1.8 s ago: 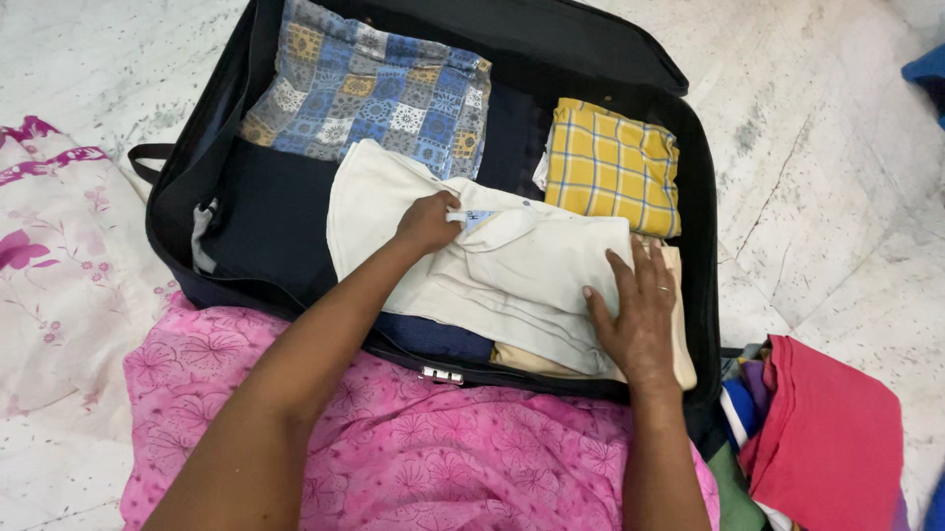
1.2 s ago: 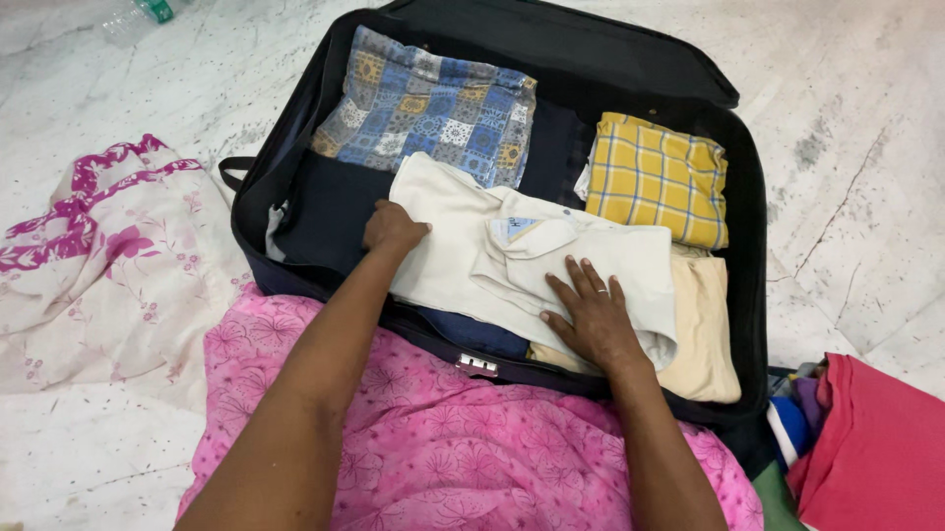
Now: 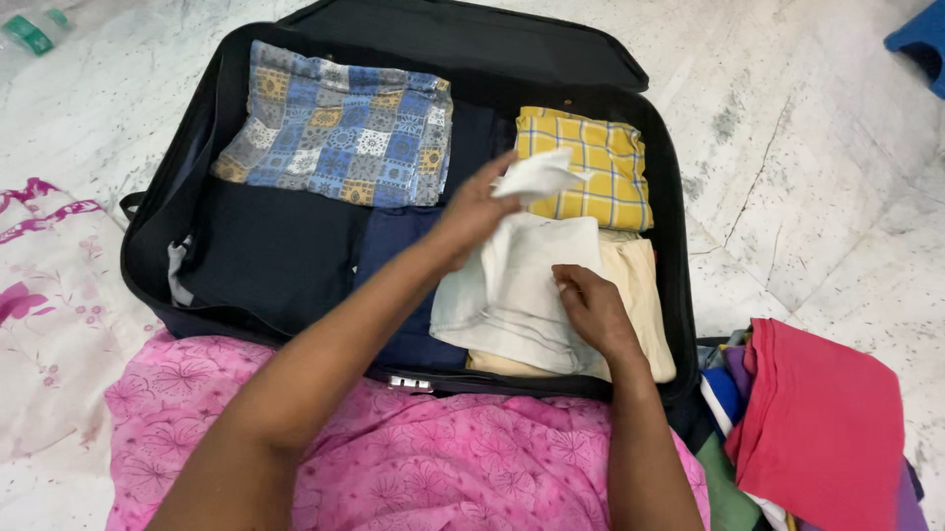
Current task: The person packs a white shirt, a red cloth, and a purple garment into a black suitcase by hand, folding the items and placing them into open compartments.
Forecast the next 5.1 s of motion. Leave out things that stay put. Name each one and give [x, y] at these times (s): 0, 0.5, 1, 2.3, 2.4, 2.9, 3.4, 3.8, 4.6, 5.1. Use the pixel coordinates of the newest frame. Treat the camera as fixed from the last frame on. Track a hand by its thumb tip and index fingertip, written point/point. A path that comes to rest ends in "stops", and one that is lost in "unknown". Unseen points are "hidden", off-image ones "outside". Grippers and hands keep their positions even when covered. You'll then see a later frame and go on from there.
white button-up shirt: [520, 273] [438, 267] [451, 269] [483, 265] [469, 272] [448, 265] [454, 273] [469, 264] [540, 264] [563, 271]
left hand: [516, 205]/[511, 156] [349, 216]/[313, 190] [365, 223]/[336, 190] [301, 170]/[317, 163] [294, 188]/[307, 181] [299, 199]/[306, 199] [312, 217]/[303, 224] [340, 225]/[334, 221] [604, 273]/[594, 226] [598, 273]/[600, 245]
right hand: [569, 288]/[561, 270] [484, 292]/[495, 263] [490, 247]/[502, 230] [695, 247]/[720, 213] [659, 241]/[681, 208] [617, 243]/[637, 216] [597, 261]/[613, 243] [614, 272]/[636, 271] [623, 268]/[612, 262] [681, 254]/[657, 271]

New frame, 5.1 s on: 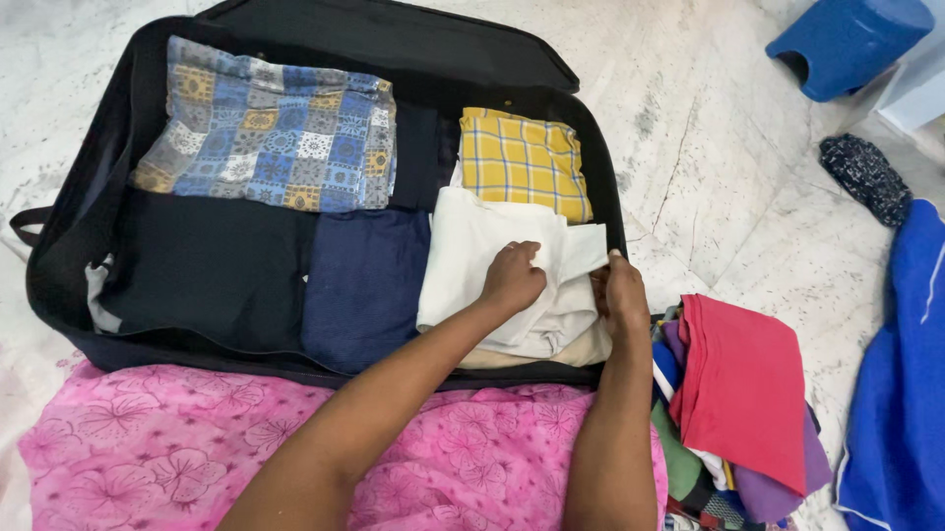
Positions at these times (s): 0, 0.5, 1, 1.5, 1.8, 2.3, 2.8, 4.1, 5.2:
white button-up shirt: [505, 273] [498, 272] [485, 272] [489, 268] [487, 275] [499, 266] [592, 212] [525, 279] [415, 274]
left hand: [539, 273]/[538, 245] [528, 274]/[525, 270] [451, 188]/[458, 182] [559, 322]/[543, 276] [517, 282]/[504, 245] [592, 262]/[560, 236] [413, 189]/[470, 199] [452, 273]/[435, 250] [372, 251]/[366, 237]
right hand: [612, 249]/[592, 266] [559, 268]/[581, 260] [474, 280]/[484, 253] [576, 267]/[584, 267] [559, 275]/[585, 275] [581, 245]/[565, 243] [610, 195]/[618, 167] [461, 315]/[475, 271] [472, 260]/[498, 219]

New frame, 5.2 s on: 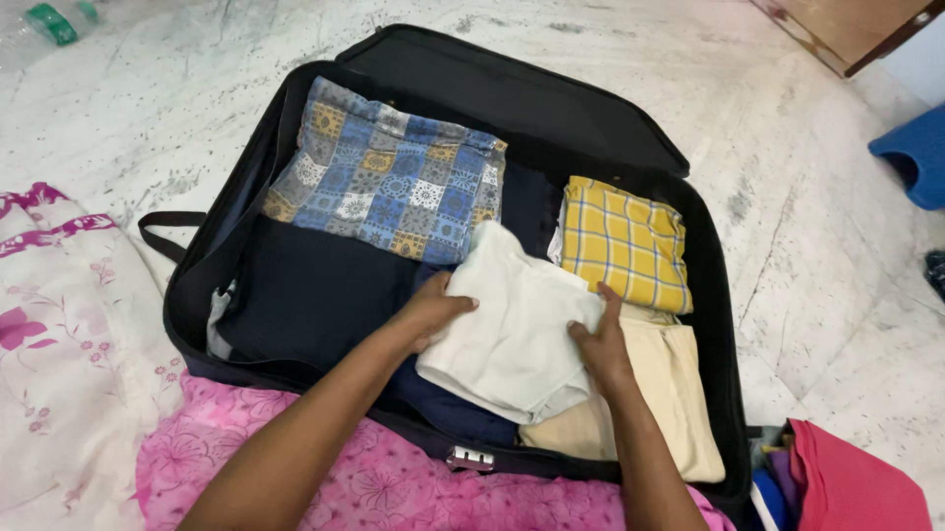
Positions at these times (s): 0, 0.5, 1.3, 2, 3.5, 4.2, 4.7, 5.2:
white button-up shirt: [511, 327] [502, 330] [469, 313] [525, 337] [472, 324] [482, 331] [489, 338] [508, 334]
left hand: [476, 300]/[465, 280] [466, 343]/[444, 277] [508, 322]/[515, 322] [513, 279]/[530, 261] [366, 252]/[367, 228] [521, 401]/[510, 289] [437, 268]/[438, 244] [457, 277]/[453, 264]
right hand: [572, 324]/[603, 286] [564, 348]/[591, 306] [530, 361]/[545, 311] [568, 337]/[576, 283] [600, 339]/[613, 322] [600, 335]/[595, 306] [504, 368]/[521, 316] [659, 326]/[659, 298]

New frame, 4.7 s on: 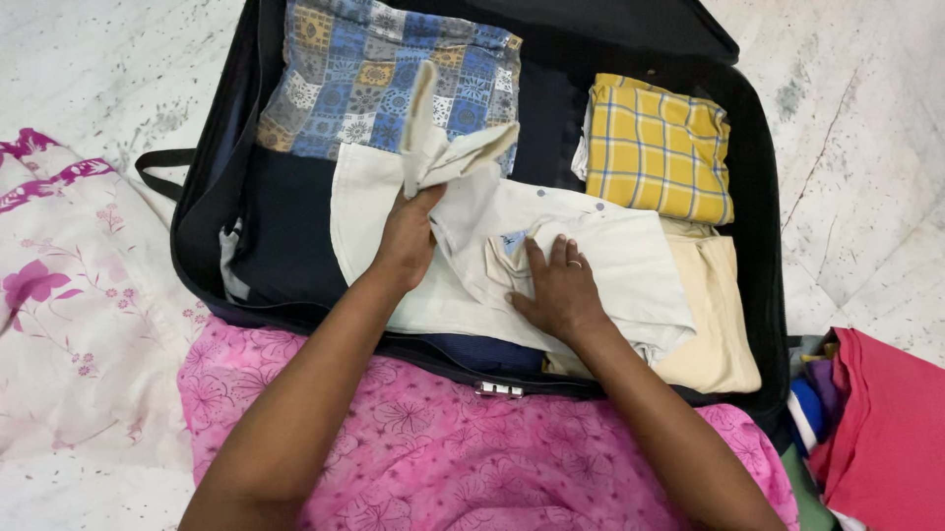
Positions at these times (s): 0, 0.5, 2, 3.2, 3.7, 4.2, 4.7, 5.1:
white button-up shirt: [502, 258] [522, 252] [495, 249] [488, 249] [496, 247] [563, 264] [549, 259] [482, 228]
left hand: [441, 183]/[442, 157] [464, 193]/[460, 179] [508, 195]/[502, 203] [365, 187]/[313, 185] [388, 192]/[372, 172] [585, 234]/[580, 209] [456, 182]/[461, 172] [326, 135]/[281, 109]
right hand: [520, 289]/[537, 234] [689, 237]/[691, 205] [590, 276]/[591, 252] [505, 298]/[471, 267] [498, 282]/[490, 251] [626, 221]/[599, 218] [498, 220]/[503, 160] [486, 254]/[509, 199]

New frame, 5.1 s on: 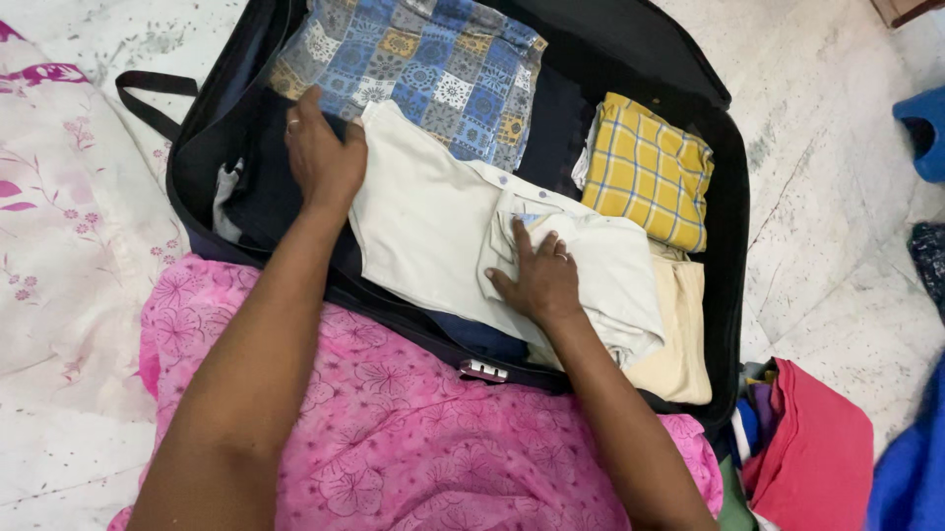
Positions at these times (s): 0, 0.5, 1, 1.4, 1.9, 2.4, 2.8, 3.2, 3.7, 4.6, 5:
white button-up shirt: [499, 243] [518, 261] [579, 281] [595, 289] [613, 289] [586, 278] [606, 285] [618, 291] [614, 284] [587, 282] [572, 277]
left hand: [356, 127]/[314, 92] [514, 250]/[510, 222] [615, 337]/[619, 278] [610, 272]/[603, 219] [600, 194]/[591, 162] [595, 288]/[582, 246] [519, 149]/[527, 144] [465, 116]/[472, 94] [811, 238]/[799, 203] [700, 314]/[722, 278] [655, 318]/[659, 274]
right hand: [498, 269]/[527, 218] [716, 244]/[702, 221] [854, 320]/[839, 289] [868, 320]/[853, 289] [867, 327]/[854, 296] [862, 328]/[850, 296] [852, 337]/[840, 306] [855, 332]/[844, 301] [851, 332]/[838, 302] [827, 309]/[864, 299] [823, 305]/[853, 292]

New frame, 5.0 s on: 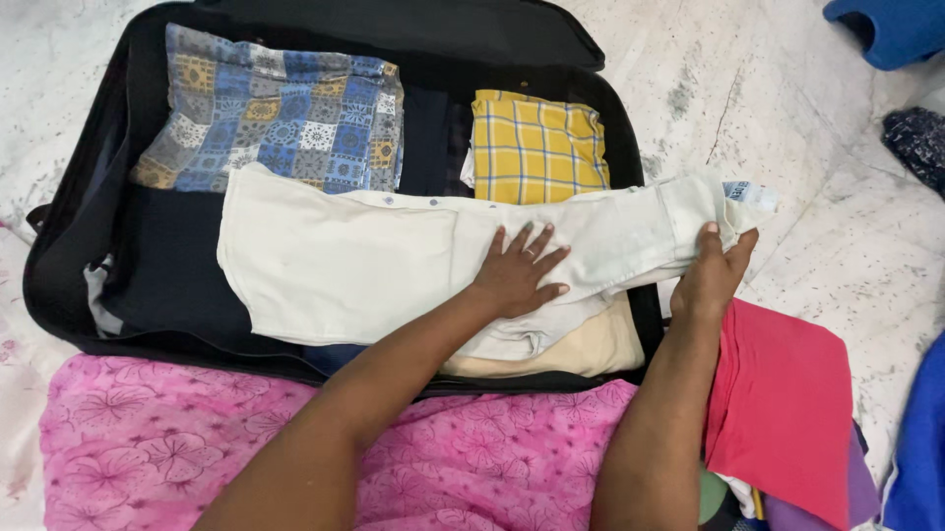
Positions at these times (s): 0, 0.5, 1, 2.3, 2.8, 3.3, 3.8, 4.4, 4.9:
white button-up shirt: [472, 263] [467, 267] [411, 277] [403, 272] [413, 272] [415, 272] [424, 270] [490, 276] [485, 267]
left hand: [562, 282]/[560, 238] [564, 289]/[564, 248] [400, 200]/[417, 215] [296, 254]/[263, 232] [289, 249]/[281, 228] [288, 240]/[284, 220] [291, 237]/[292, 216] [540, 217]/[530, 179] [531, 322]/[521, 264]
right hand: [708, 224]/[739, 204] [675, 212]/[694, 198] [490, 235]/[494, 197] [420, 288]/[422, 263] [446, 293]/[414, 259] [456, 298]/[442, 257] [528, 269]/[536, 245] [602, 219]/[574, 238] [530, 261]/[543, 221]

